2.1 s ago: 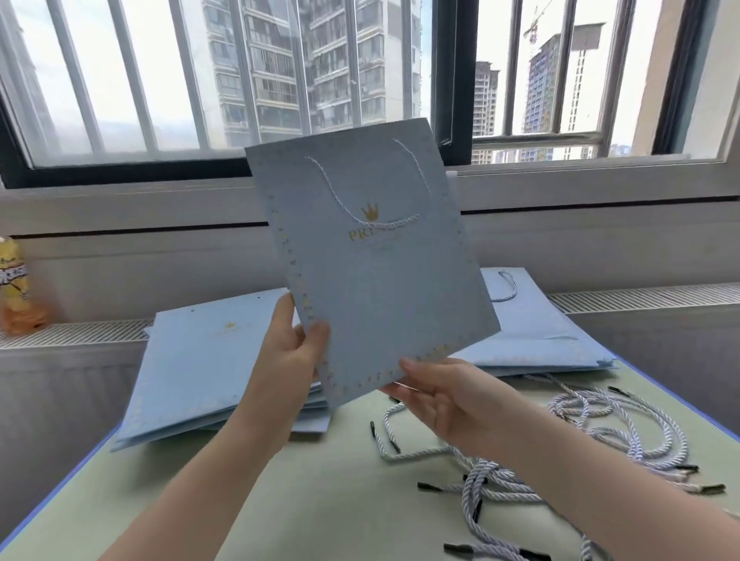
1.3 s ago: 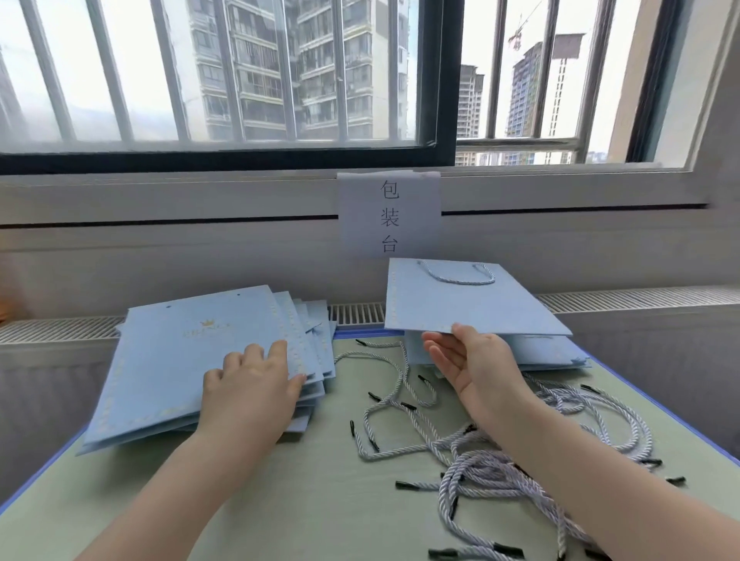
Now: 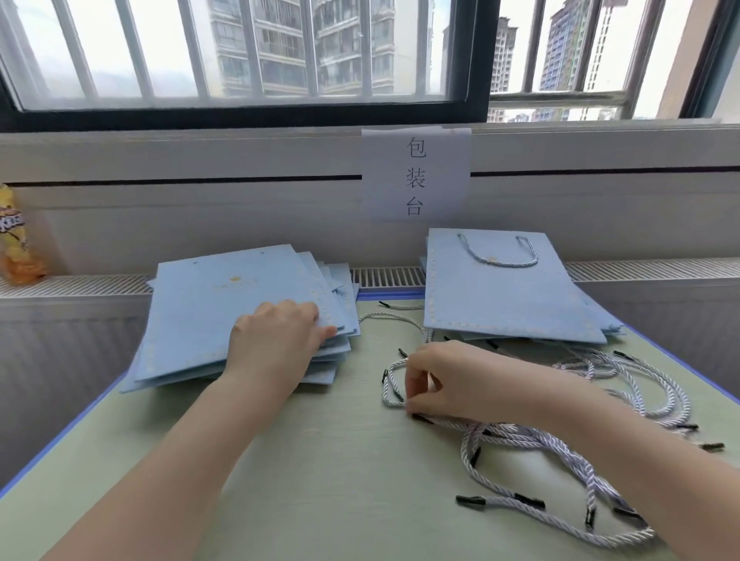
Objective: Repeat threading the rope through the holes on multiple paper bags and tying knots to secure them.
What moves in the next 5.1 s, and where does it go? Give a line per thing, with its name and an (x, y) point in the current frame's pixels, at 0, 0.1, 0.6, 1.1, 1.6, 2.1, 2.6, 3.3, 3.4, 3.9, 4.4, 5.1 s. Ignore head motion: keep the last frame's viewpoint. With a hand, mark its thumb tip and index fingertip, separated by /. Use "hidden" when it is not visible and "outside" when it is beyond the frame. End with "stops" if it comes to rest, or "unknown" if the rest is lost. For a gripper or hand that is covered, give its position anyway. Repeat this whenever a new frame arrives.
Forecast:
light blue paper gift bag: (229, 308) (228, 309) (229, 305) (377, 310) (402, 334) (495, 396) (525, 466) (517, 467) (514, 468) (507, 469) (501, 477) (501, 472)
twisted silver rope with black tips: (422, 399) (421, 399) (445, 356) (470, 384) (466, 344) (461, 301) (457, 254) (437, 343) (436, 341) (428, 344) (428, 347) (421, 344)
left hand: (329, 318)/(308, 315) (333, 322)/(307, 307) (312, 306)/(291, 329) (449, 336)/(423, 358) (296, 266)/(253, 255) (367, 333)/(346, 287) (365, 340)/(371, 350) (363, 347)/(381, 340) (360, 366)/(380, 360) (348, 351)/(378, 352) (368, 367)/(403, 353) (378, 351)/(392, 363)
right hand: (399, 399)/(409, 394) (399, 394)/(407, 394) (433, 304)/(408, 308) (441, 274)/(410, 290) (474, 273)/(455, 294) (538, 246)/(513, 237) (451, 250)/(445, 216) (428, 324)/(392, 330) (410, 332)/(385, 336) (388, 350)/(386, 355) (387, 350)/(371, 354) (386, 337)/(376, 340)

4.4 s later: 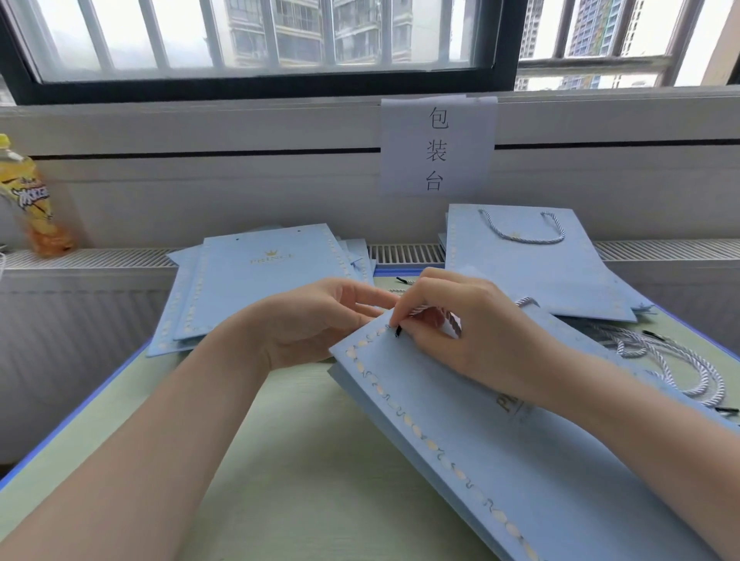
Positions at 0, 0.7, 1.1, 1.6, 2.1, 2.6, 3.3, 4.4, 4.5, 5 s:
twisted silver rope with black tips: (451, 318) (445, 315) (446, 308) (446, 308) (449, 301) (441, 306) (442, 313) (457, 306) (456, 308) (435, 297)
left hand: (389, 337)/(425, 325) (399, 322)/(413, 335) (404, 320)/(413, 332) (387, 328)/(416, 330) (397, 307)/(420, 323) (408, 333)/(408, 339) (387, 310)/(408, 331) (397, 315)/(405, 323) (394, 323)/(402, 326) (377, 334)/(400, 325)
right hand: (409, 321)/(392, 324) (409, 307)/(398, 311) (411, 308)/(402, 306) (418, 310)/(405, 311) (420, 298)/(406, 291) (407, 313)/(395, 303) (396, 322)/(399, 315) (415, 295)/(407, 298) (412, 296)/(404, 298) (422, 288)/(410, 289)

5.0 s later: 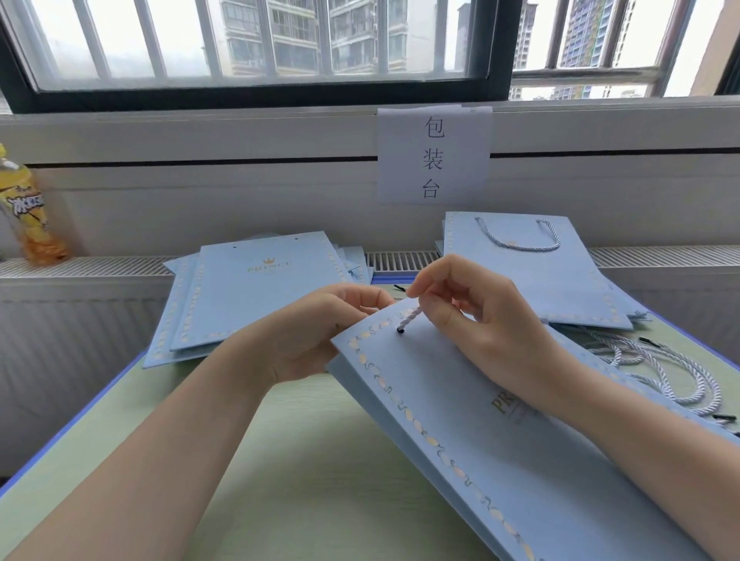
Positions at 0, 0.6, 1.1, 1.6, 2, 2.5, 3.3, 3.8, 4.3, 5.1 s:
light blue paper gift bag: (540, 437) (546, 435) (526, 451) (534, 457) (534, 457) (533, 456) (515, 453) (516, 455) (511, 454) (456, 376)
twisted silver rope with black tips: (434, 307) (446, 315) (443, 289) (426, 259) (392, 275) (433, 365) (417, 362) (421, 361) (404, 346) (437, 267)
left hand: (375, 344)/(399, 334) (391, 325)/(391, 302) (392, 361)/(403, 345) (428, 277)/(440, 310) (378, 237)/(388, 302) (410, 340)/(422, 333) (403, 338)/(414, 324) (384, 337)/(402, 341) (394, 333)/(396, 354) (348, 279)/(349, 287)
right hand: (421, 297)/(409, 299) (417, 305)/(406, 306) (441, 251)/(436, 253) (445, 258)/(435, 247) (453, 286)/(466, 302) (458, 311)/(439, 314) (424, 311)/(410, 313) (416, 309)/(417, 310) (428, 299)/(424, 306) (461, 252)/(456, 247)

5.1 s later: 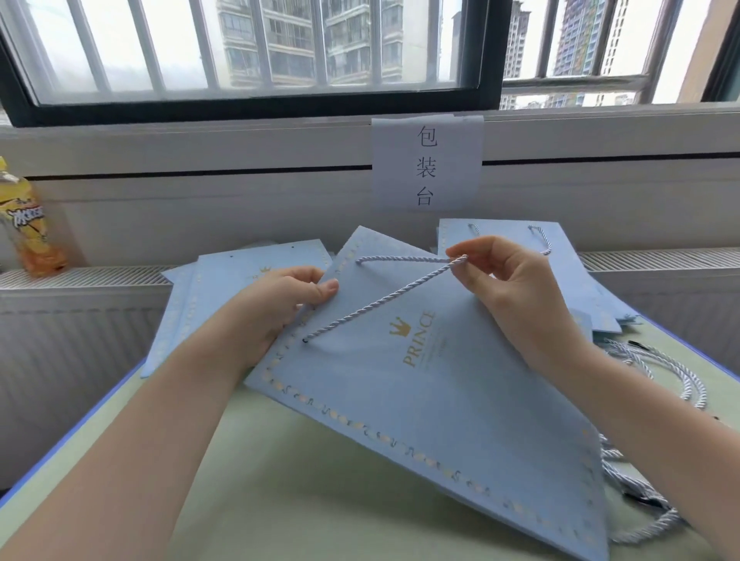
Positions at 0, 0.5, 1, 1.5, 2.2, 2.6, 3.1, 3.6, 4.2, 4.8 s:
light blue paper gift bag: (445, 382) (360, 231) (308, 226) (341, 278) (352, 299) (341, 286) (432, 337) (491, 407) (491, 421) (491, 421)
twisted silver rope with black tips: (428, 275) (334, 210) hidden hidden hidden hidden hidden hidden hidden hidden
twisted silver rope with black tips: hidden hidden hidden hidden (500, 382) (510, 339) (526, 236) (472, 269) (422, 296) (425, 330)
left hand: (341, 288)/(342, 296) (251, 225)/(252, 227) unknown
right hand: (451, 260)/(445, 256) (470, 255)/(465, 244) (446, 271)/(415, 250) (488, 304)/(431, 244) (477, 353)/(496, 352) (496, 274)/(481, 269) (527, 205)/(523, 178) (475, 250)/(462, 244) (423, 282)/(414, 279) (426, 292)/(421, 293)

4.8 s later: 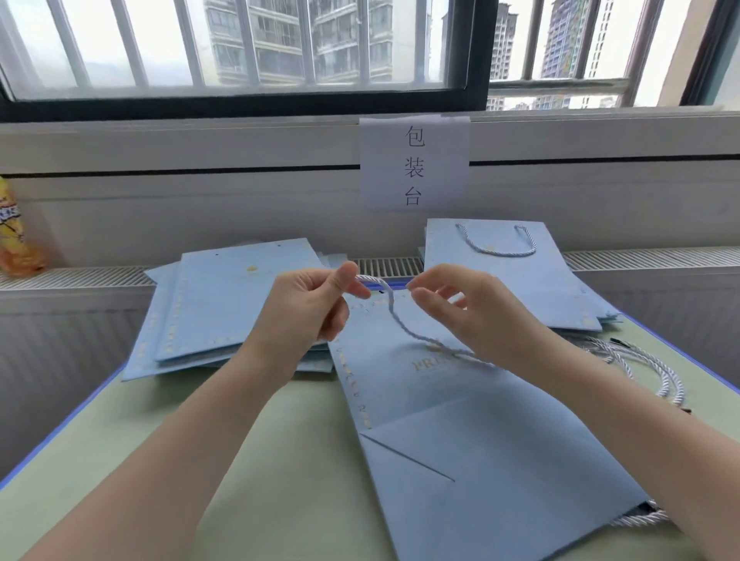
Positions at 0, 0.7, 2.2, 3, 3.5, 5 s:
light blue paper gift bag: (474, 416) (477, 417) (478, 441) (481, 438) (482, 435) (481, 448)
twisted silver rope with black tips: (410, 330) (451, 366) (402, 334) (409, 330) (406, 322) (411, 288)
left hand: (355, 262)/(368, 295) (335, 297)/(335, 289) (337, 323)/(354, 323) (349, 314)/(345, 322) (358, 291)/(361, 324) (408, 313)/(413, 323)
right hand: (412, 291)/(407, 293) (415, 313)/(401, 315) (375, 319)/(372, 323) (376, 329)/(367, 323) (372, 320)/(362, 309) (425, 268)/(404, 262)

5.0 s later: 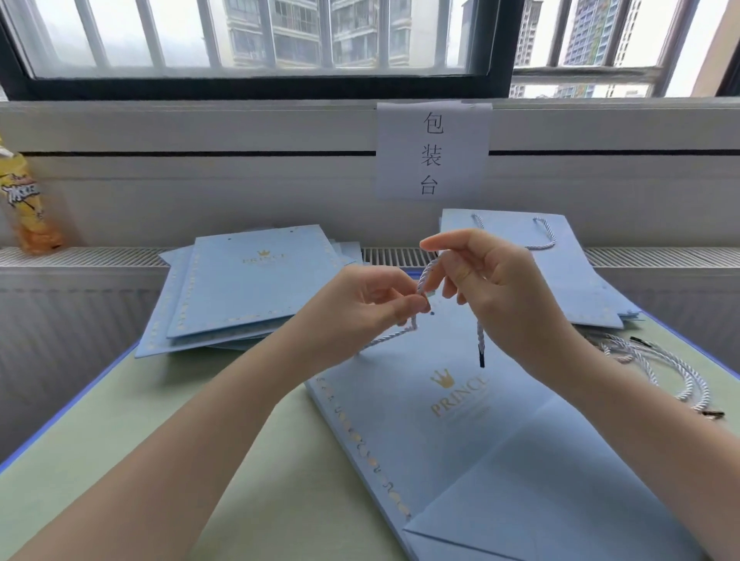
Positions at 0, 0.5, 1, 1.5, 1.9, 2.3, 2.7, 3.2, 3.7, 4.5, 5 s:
light blue paper gift bag: (497, 440) (497, 440) (503, 453) (477, 469) (479, 467) (479, 467) (480, 466) (478, 464) (477, 463) (480, 459) (445, 408)
twisted silver rope with black tips: (428, 275) (430, 354) (450, 382) (424, 412) (427, 418) (427, 417) (427, 415) (425, 413) (428, 409) (429, 381) (412, 333)
left hand: (424, 301)/(428, 311) (402, 261)/(406, 312) (401, 316)/(396, 301) (397, 349)/(381, 352) (397, 343)/(398, 352) (395, 339)/(402, 345) (394, 337)/(401, 344) (389, 334)/(398, 342) (385, 345)/(404, 340) (402, 342)/(392, 363) (355, 271)/(364, 286)
right hand: (443, 256)/(421, 248) (450, 288)/(455, 310) (464, 278)/(441, 272) (411, 319)/(403, 320) (407, 313)/(412, 316) (402, 323)/(410, 323) (402, 320)/(410, 320) (400, 338)/(409, 335) (412, 325)/(405, 330) (435, 275)/(423, 286) (434, 264)/(441, 265)

